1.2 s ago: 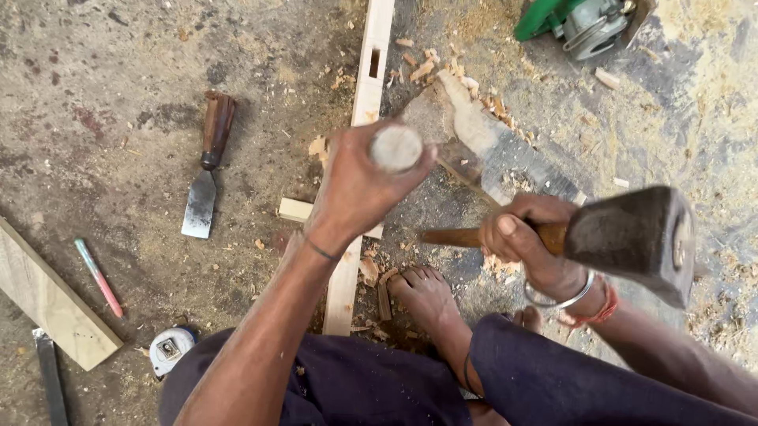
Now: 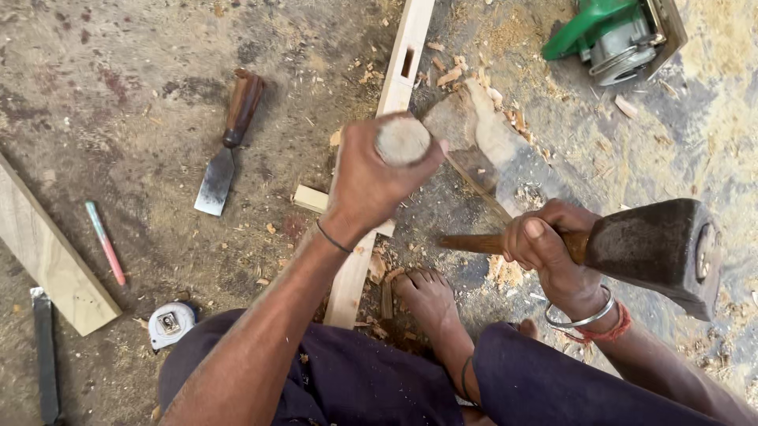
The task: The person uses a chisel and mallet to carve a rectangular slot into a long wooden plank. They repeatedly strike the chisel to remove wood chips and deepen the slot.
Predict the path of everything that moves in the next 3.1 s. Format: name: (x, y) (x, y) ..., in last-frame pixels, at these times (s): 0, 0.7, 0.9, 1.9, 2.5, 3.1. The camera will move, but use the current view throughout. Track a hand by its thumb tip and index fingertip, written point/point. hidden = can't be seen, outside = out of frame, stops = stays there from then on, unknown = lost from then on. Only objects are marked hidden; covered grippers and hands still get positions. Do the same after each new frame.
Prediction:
narrow chisel with round worn wooden handle: (400, 143) (413, 119) (416, 113) (381, 298) (376, 135) (443, 140)
iron-headed mallet with wooden handle: (604, 246) (460, 95) (592, 108) (600, 239) (613, 232) (668, 208)
left hand: (440, 155)/(430, 150) (441, 125)/(437, 114) (438, 130)/(434, 118) (395, 346)/(412, 339) (422, 132)/(408, 139) (470, 165)/(452, 119)
right hand: (543, 224)/(544, 249) (505, 138)/(524, 153) (537, 107)/(549, 133) (537, 220)/(540, 226) (550, 212)/(547, 226) (606, 198)/(591, 201)

